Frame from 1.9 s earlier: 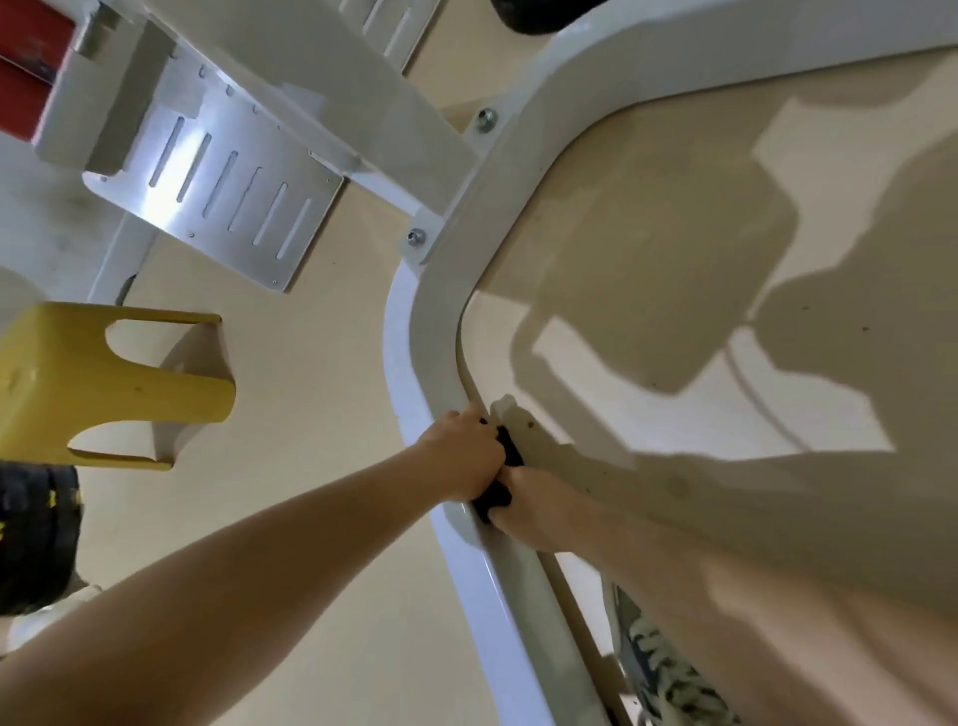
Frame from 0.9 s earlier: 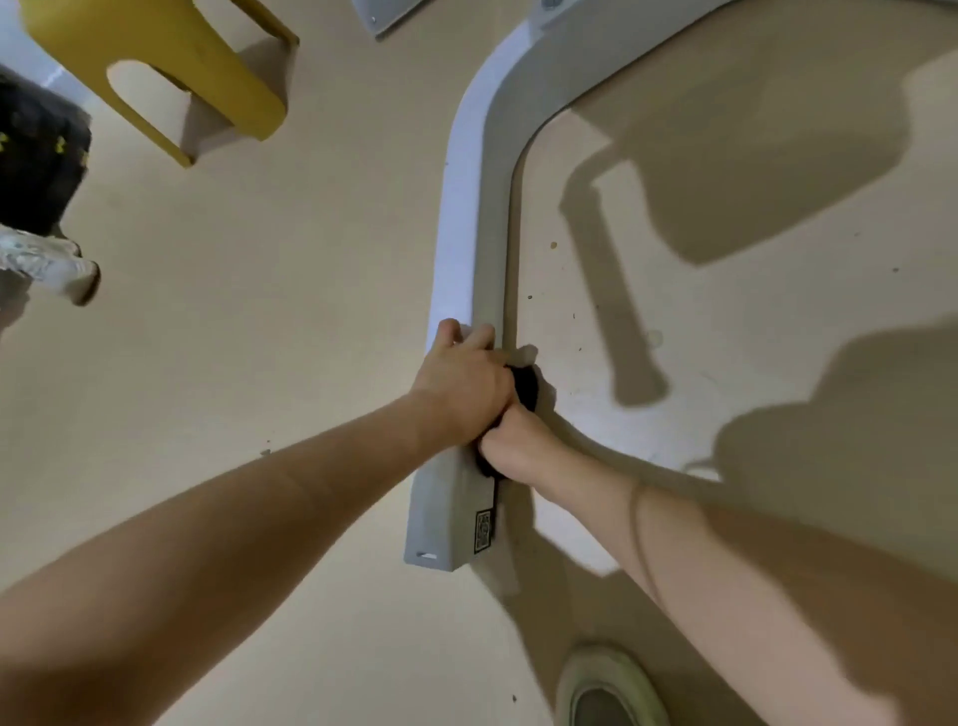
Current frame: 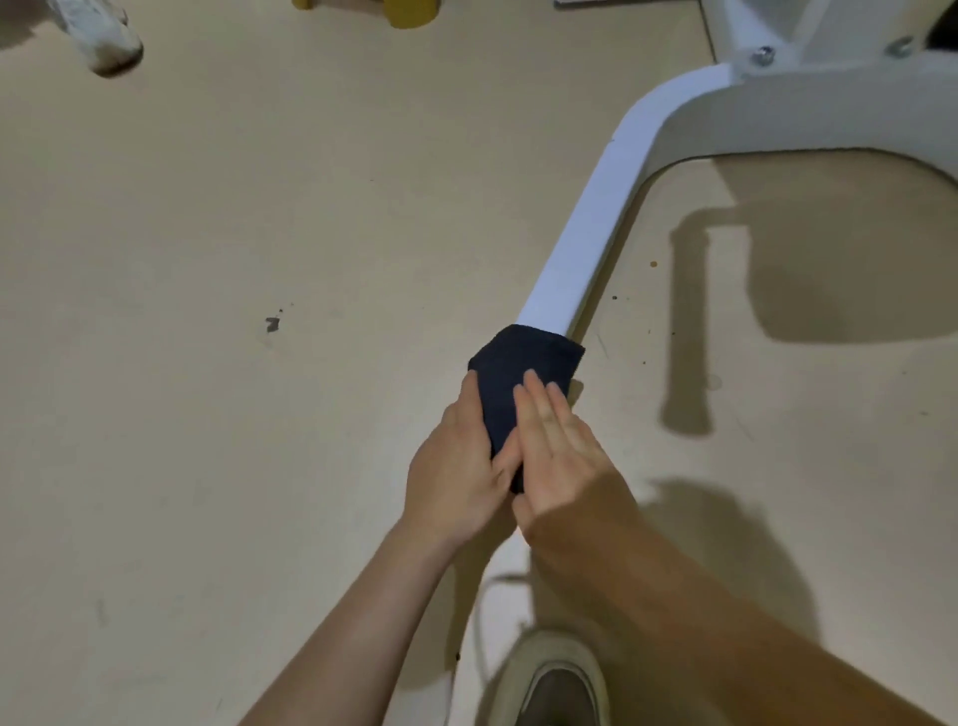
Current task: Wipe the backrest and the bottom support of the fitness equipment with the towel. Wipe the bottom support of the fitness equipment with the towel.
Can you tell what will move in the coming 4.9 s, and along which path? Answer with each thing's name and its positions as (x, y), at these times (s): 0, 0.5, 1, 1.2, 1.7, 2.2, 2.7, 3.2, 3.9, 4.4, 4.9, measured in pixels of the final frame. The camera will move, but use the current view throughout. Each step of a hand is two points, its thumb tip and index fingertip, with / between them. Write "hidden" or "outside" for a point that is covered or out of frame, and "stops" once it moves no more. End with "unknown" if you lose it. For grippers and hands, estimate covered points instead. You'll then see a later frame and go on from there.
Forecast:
dark navy towel: (516, 382) (511, 382) (540, 310) (528, 317) (505, 420) (589, 244) (488, 452) (889, 293) hidden hidden hidden
left hand: (528, 423)/(487, 374) (508, 418)/(491, 370) (561, 299)/(568, 310) (529, 309)/(550, 311) (531, 456)/(475, 372) (583, 298)/(549, 215) (472, 516)/(461, 416) outside/(890, 319) unknown
right hand: (528, 474)/(517, 399) (488, 474)/(500, 395) (528, 348)/(554, 309) (525, 339)/(530, 283) (514, 495)/(517, 434) (591, 356)/(624, 292) (480, 454)/(496, 478) outside unknown

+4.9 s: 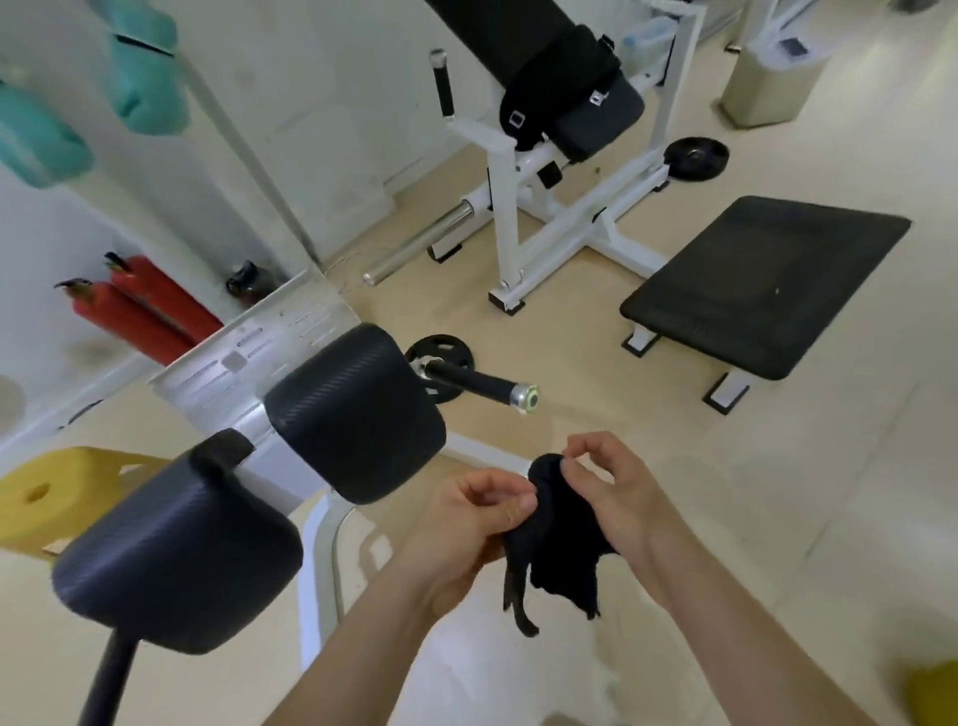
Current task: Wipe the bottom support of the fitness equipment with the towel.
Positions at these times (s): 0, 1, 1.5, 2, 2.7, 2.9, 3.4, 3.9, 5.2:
dark navy towel: (557, 536) (476, 163) (467, 200) (425, 288) (425, 410) (418, 423) (411, 431) (426, 434) (446, 431)
left hand: (535, 505)/(540, 503) (447, 125)/(462, 146) (445, 202)/(462, 224) (411, 316)/(408, 305) (439, 417)/(428, 431) (428, 422)/(406, 442) (426, 423)/(411, 441) (435, 421)/(423, 439) (443, 432)/(440, 446)
right hand: (560, 454)/(561, 455) (473, 121)/(465, 124) (475, 186)/(468, 189) (402, 265)/(397, 270) (442, 399)/(430, 402) (419, 424)/(410, 424) (397, 443)/(392, 445) (397, 451)/(378, 434) (441, 435)/(430, 440)

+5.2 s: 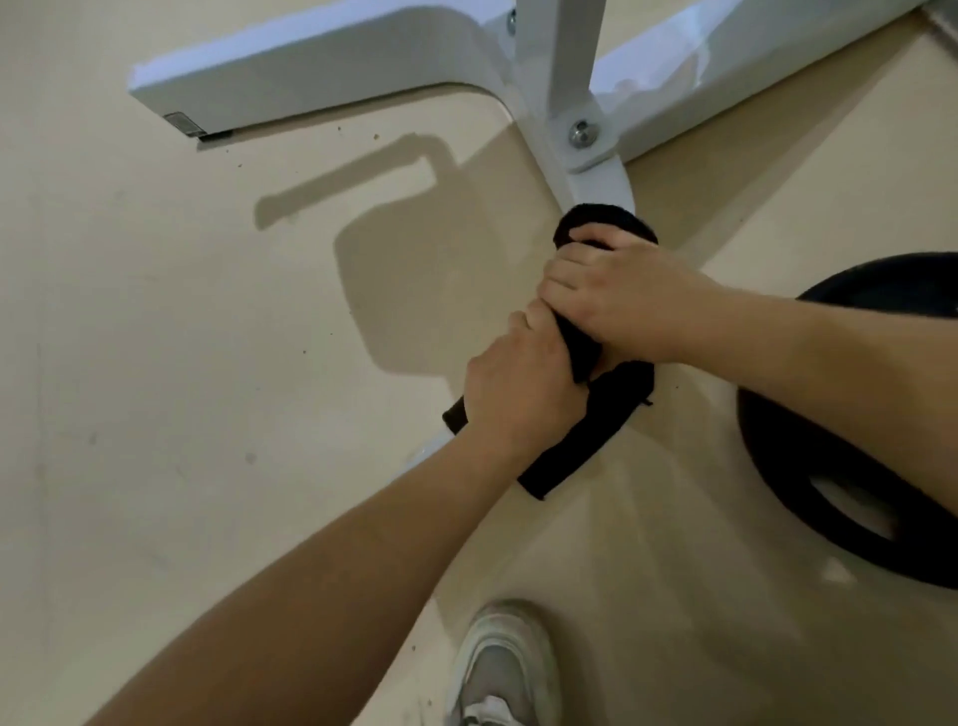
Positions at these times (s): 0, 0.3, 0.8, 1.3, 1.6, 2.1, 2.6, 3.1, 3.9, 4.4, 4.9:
dark navy towel: (587, 367) (490, 461) (466, 490) (317, 627) (357, 578) (297, 647) outside (375, 560) (432, 487) (574, 244) (582, 247)
left hand: (588, 354)/(539, 332) (490, 475)/(442, 425) (451, 503)/(403, 469) (327, 649)/(276, 599) (356, 619)/(333, 559) (293, 684)/(278, 609) (156, 587)/(146, 535) (402, 575)/(343, 527) (444, 506)/(404, 455) (651, 260)/(602, 186) (612, 351)/(613, 273)
right hand: (575, 347)/(570, 307) (486, 428)/(477, 395) (420, 446)/(456, 427) (323, 634)/(276, 574) (322, 550)/(366, 539) (315, 637)/(279, 585) outside/(268, 700) (440, 521)/(379, 470) (486, 480)/(464, 421) (629, 230)/(658, 177) (621, 283)/(617, 286)

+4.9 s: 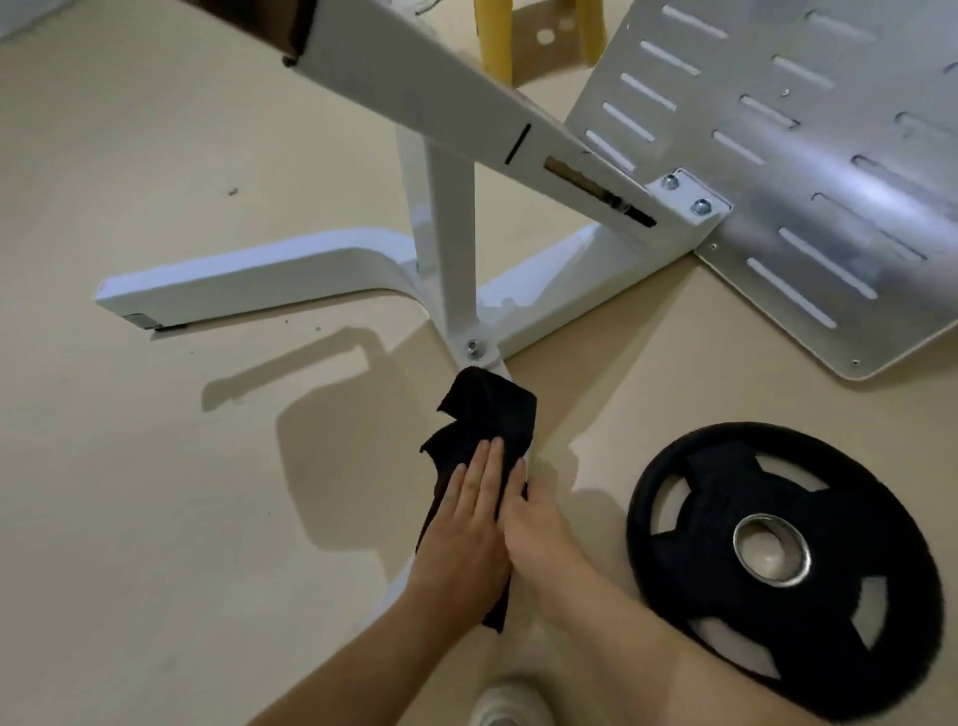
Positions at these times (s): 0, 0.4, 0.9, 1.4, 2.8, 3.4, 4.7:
dark navy towel: (479, 442) (521, 382) (531, 359) (491, 438) (482, 231) (518, 298) (694, 272)
left hand: (514, 525)/(508, 458) (550, 405)/(541, 398) (545, 403)/(525, 399) (510, 484)/(533, 422) (463, 219)/(478, 193) (495, 323)/(508, 309) (675, 293)/(706, 256)
right hand: (508, 475)/(511, 469) (549, 403)/(561, 367) (553, 417)/(549, 378) (479, 400)/(499, 363) (488, 228)/(483, 241) (531, 324)/(524, 324) (659, 318)/(681, 280)

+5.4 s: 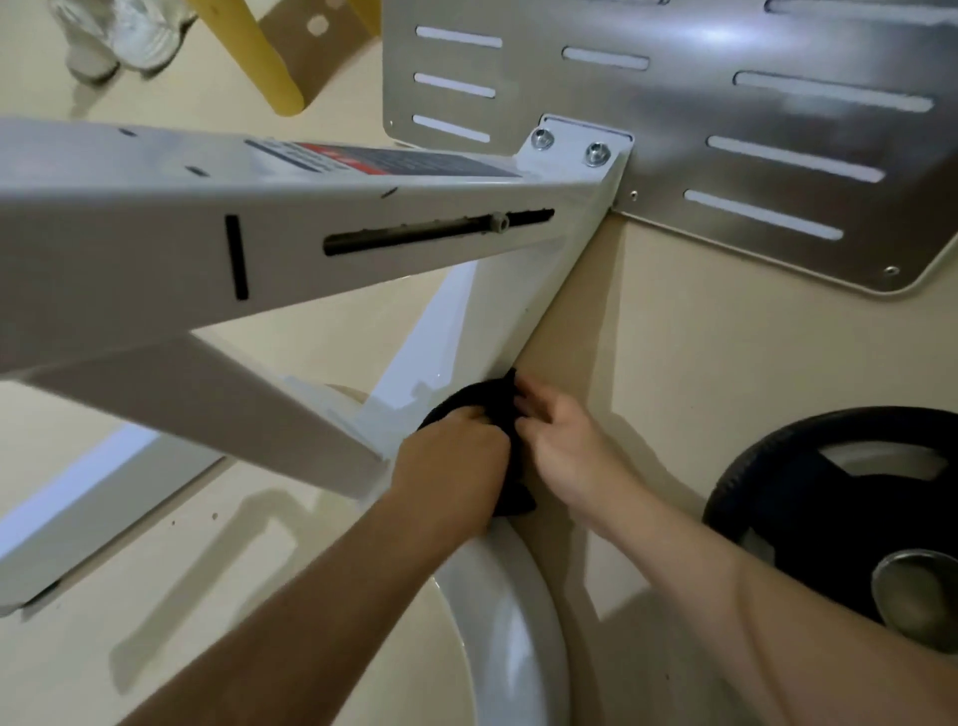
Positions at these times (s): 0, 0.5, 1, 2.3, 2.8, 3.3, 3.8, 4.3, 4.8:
dark navy towel: (486, 427) (462, 413) (485, 309) (449, 349) (442, 349) outside (494, 724) (437, 530) (454, 621)
left hand: (518, 477)/(502, 439) (449, 425)/(424, 354) (496, 409)/(474, 328) (440, 440)/(416, 407) (474, 436)/(380, 347) outside outside/(446, 706) (409, 526)/(457, 510) (443, 615)/(462, 600)
right hand: (515, 423)/(499, 372) (478, 452)/(462, 440) (502, 335)/(489, 291) (463, 499)/(456, 403) (506, 478)/(491, 395) (481, 590)/(469, 581) outside/(519, 630) (419, 534)/(435, 478) (465, 607)/(502, 596)

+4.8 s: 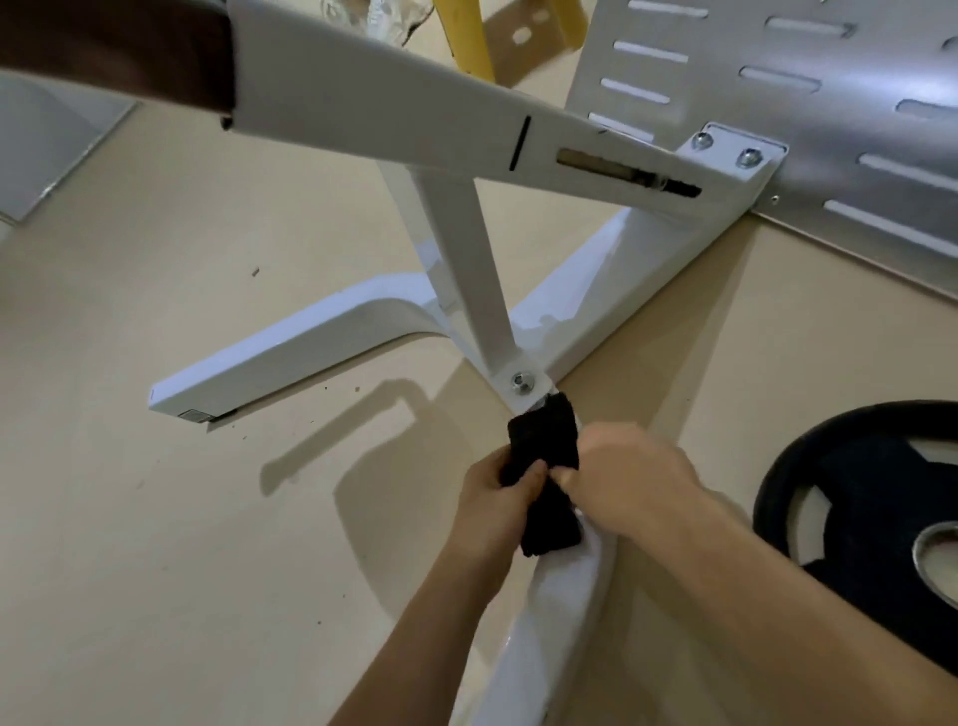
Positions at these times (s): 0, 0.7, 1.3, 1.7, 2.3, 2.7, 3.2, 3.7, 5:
dark navy towel: (545, 464) (429, 259) (386, 104) (307, 45) (463, 222) (301, 105) (499, 146) (494, 366) (557, 446)
left hand: (538, 459)/(552, 457) (451, 246)/(459, 249) (428, 156)/(431, 142) (308, 221)/(300, 164) (507, 19)/outside (351, 23)/(341, 5) (523, 192)/(547, 125) (581, 431)/(519, 359) (596, 443)/(538, 432)
right hand: (558, 452)/(585, 457) (471, 314)/(462, 270) (401, 43)/(398, 31) (187, 3)/outside outside outside (528, 233)/(552, 138) (523, 384)/(505, 344) (607, 423)/(584, 394)

